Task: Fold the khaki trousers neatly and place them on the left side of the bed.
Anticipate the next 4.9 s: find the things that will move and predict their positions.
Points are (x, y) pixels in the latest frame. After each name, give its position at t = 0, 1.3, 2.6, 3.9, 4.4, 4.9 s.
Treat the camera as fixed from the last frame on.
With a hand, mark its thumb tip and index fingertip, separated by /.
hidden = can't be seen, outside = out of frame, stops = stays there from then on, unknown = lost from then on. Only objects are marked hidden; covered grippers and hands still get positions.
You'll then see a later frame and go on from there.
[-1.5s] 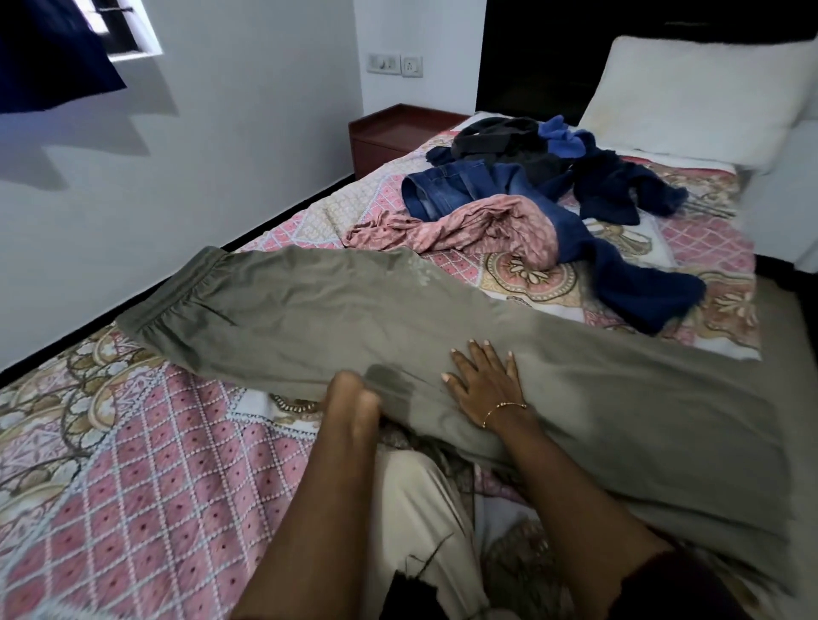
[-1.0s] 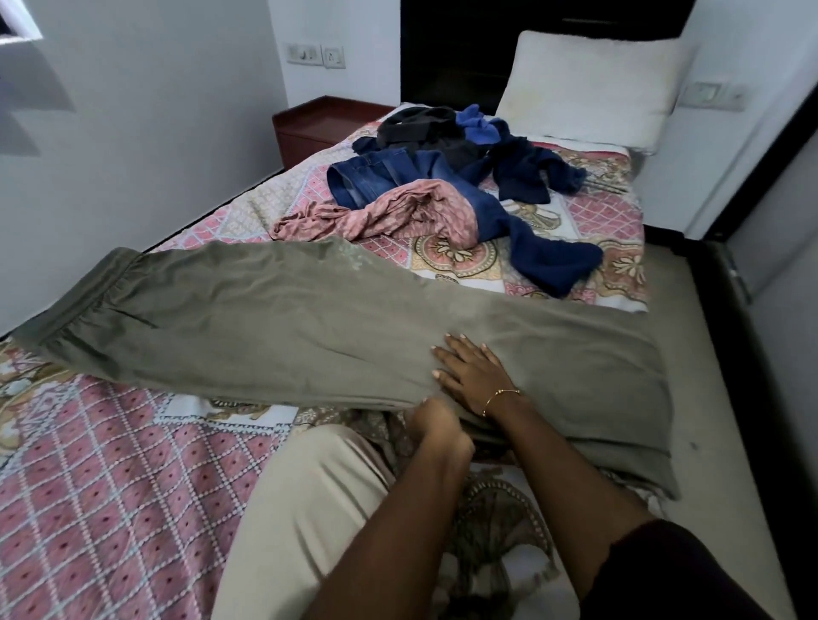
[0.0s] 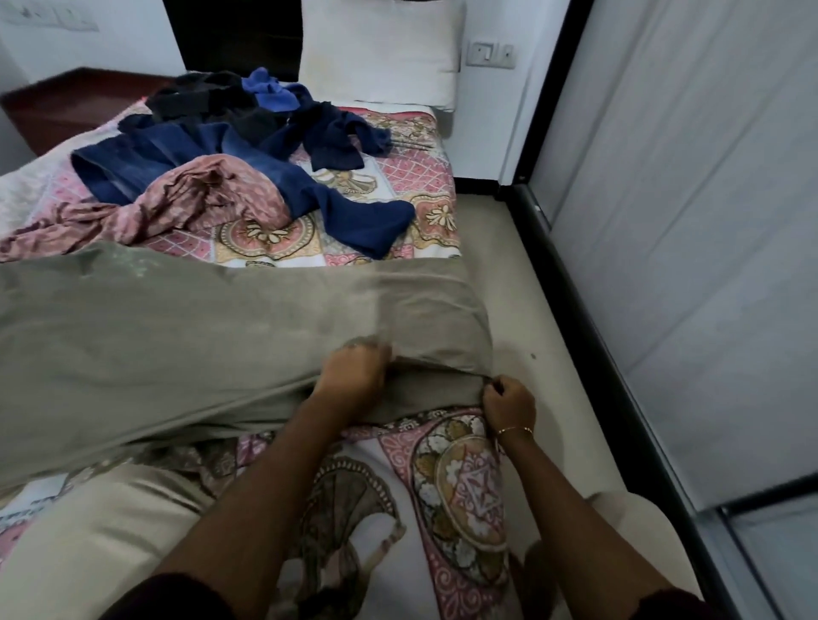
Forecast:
khaki trousers: (192, 352) (215, 346) (201, 353) (92, 373) (101, 371) (29, 379)
left hand: (389, 354)/(382, 350) (435, 392)/(428, 394) (398, 282)/(417, 305) (301, 340)/(293, 305) (301, 349)/(282, 315) (248, 289)/(259, 298)
right hand: (489, 381)/(487, 393) (549, 385)/(554, 382) (505, 271)/(506, 268) (303, 340)/(310, 311) (366, 330)/(375, 313) (257, 285)/(269, 281)

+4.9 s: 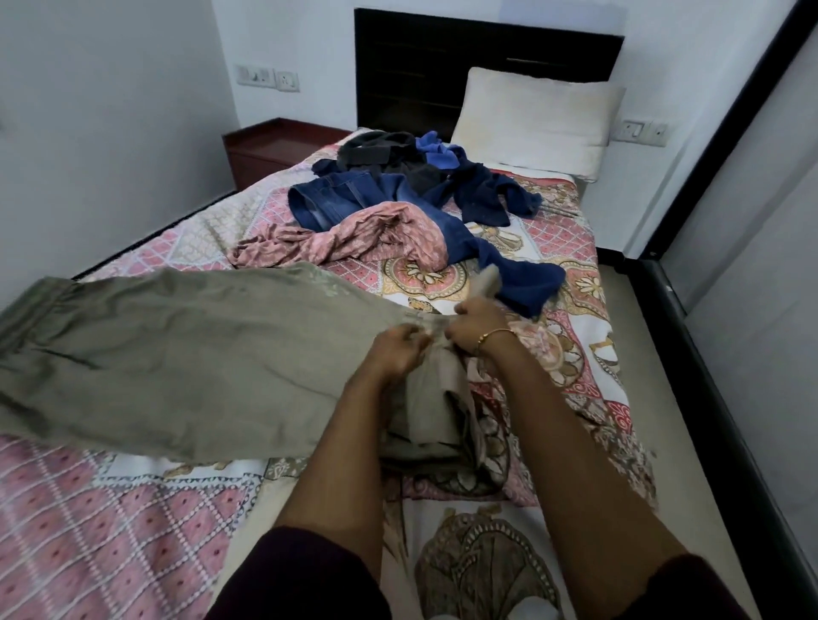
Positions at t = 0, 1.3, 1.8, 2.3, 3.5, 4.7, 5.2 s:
khaki trousers: (249, 364) (202, 357) (193, 353) (156, 345) (150, 357) (193, 353) (213, 371)
left hand: (424, 323)/(425, 333) (330, 380)/(307, 345) (315, 368)/(300, 343) (143, 327)/(198, 348) (167, 352)/(134, 318) (404, 344)/(396, 334) (350, 319)/(329, 305)
right hand: (436, 321)/(440, 319) (365, 358)/(387, 334) (345, 316)/(346, 312) (185, 316)/(236, 287) (209, 361)/(230, 335) (411, 290)/(402, 312) (364, 290)/(364, 285)

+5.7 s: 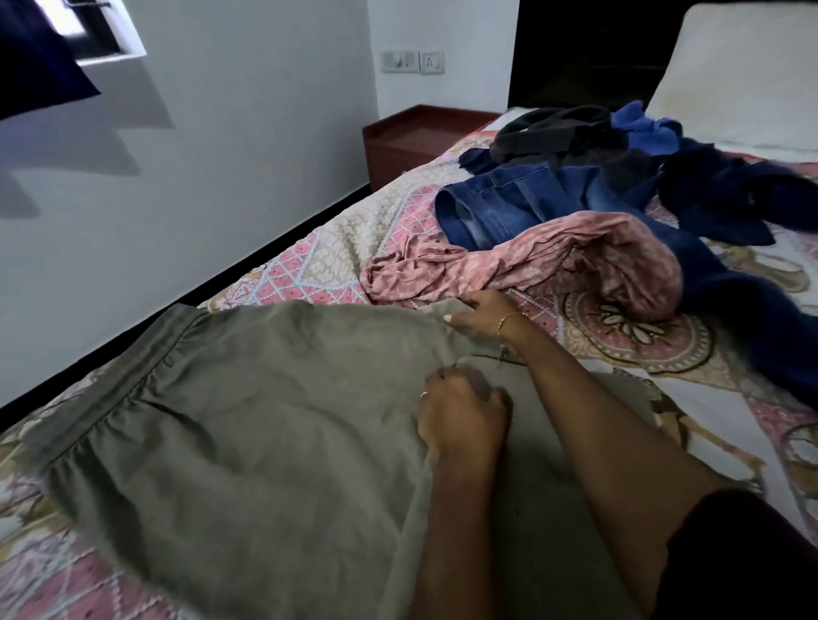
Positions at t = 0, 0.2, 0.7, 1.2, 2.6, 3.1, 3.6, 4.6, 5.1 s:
khaki trousers: (345, 460) (345, 460) (332, 486) (336, 477) (326, 474) (268, 474) (244, 438) (232, 444) (200, 441)
left hand: (495, 379)/(455, 363) (501, 386)/(465, 368) (563, 403)/(564, 369) (475, 366)/(464, 371) (491, 448)/(445, 403) (411, 448)/(402, 425) (230, 491)/(237, 479) (326, 418)/(321, 368) unknown
right hand: (444, 317)/(454, 313) (435, 327)/(447, 313) (404, 395)/(416, 390) (412, 290)/(406, 327) (612, 512)/(637, 475) (425, 404)/(433, 399) (248, 411)/(308, 374) (318, 404)/(351, 379) (270, 334)/(288, 308)

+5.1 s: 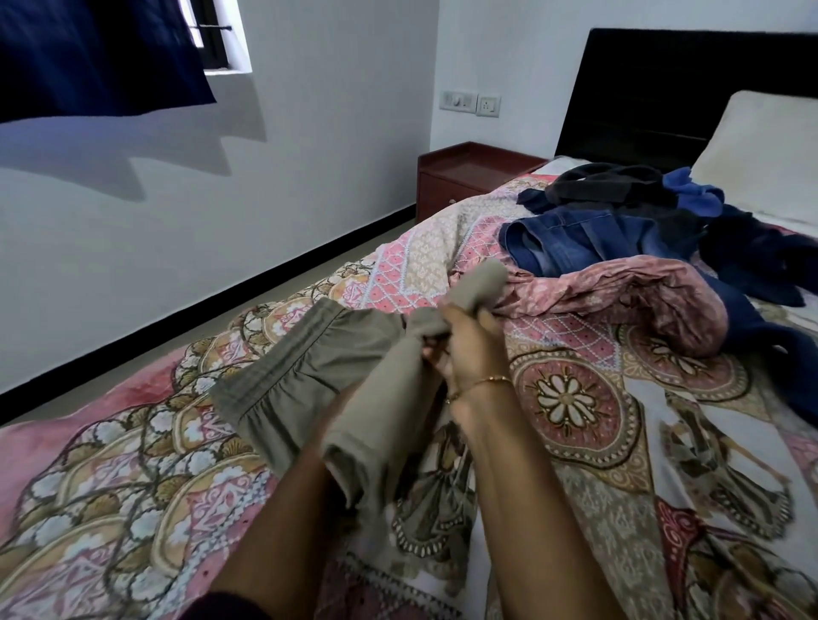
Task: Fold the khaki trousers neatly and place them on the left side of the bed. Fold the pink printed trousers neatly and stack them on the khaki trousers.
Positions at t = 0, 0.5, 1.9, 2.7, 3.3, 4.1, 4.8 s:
khaki trousers: (351, 390) (313, 365) hidden hidden hidden hidden hidden
right hand: (420, 314)/(426, 297) (281, 422)/(294, 377) (307, 481)/(300, 481) (149, 586)/(166, 558) outside/(146, 614) (539, 372)/(528, 355) (587, 324)/(588, 312)

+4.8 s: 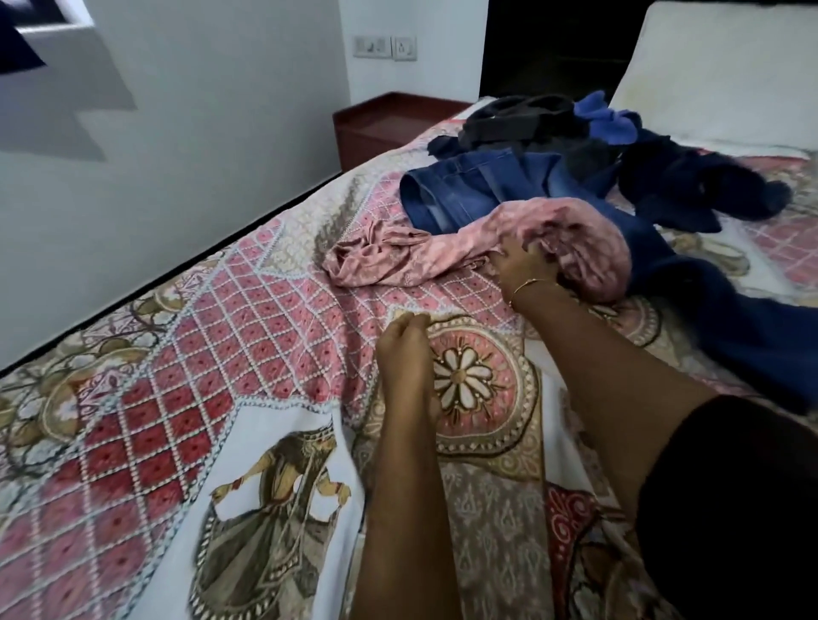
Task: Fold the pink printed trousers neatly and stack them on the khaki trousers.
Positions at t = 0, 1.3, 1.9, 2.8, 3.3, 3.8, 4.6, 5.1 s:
left hand: (426, 318)/(436, 320) (561, 539)/(655, 545) (617, 459)/(608, 436) unknown
right hand: (492, 280)/(493, 265) (636, 499)/(588, 463) outside unknown

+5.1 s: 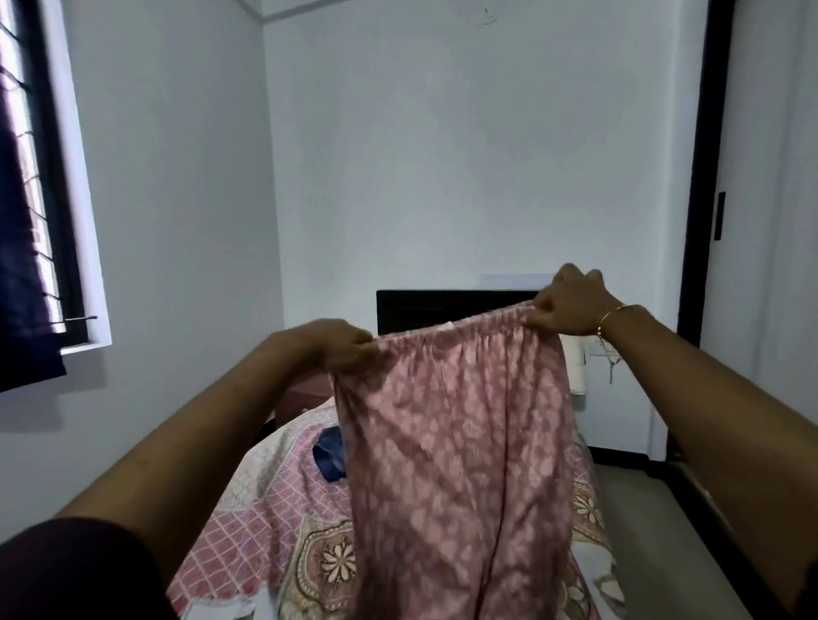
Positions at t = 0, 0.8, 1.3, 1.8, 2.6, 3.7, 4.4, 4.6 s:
pink printed trousers: (460, 473) (434, 453) (428, 440) (421, 424) (422, 435) (493, 457) (454, 432) (456, 431)
left hand: (382, 346)/(367, 354) (307, 316)/(324, 290) unknown
right hand: (519, 316)/(534, 321) (524, 294)/(522, 304) unknown

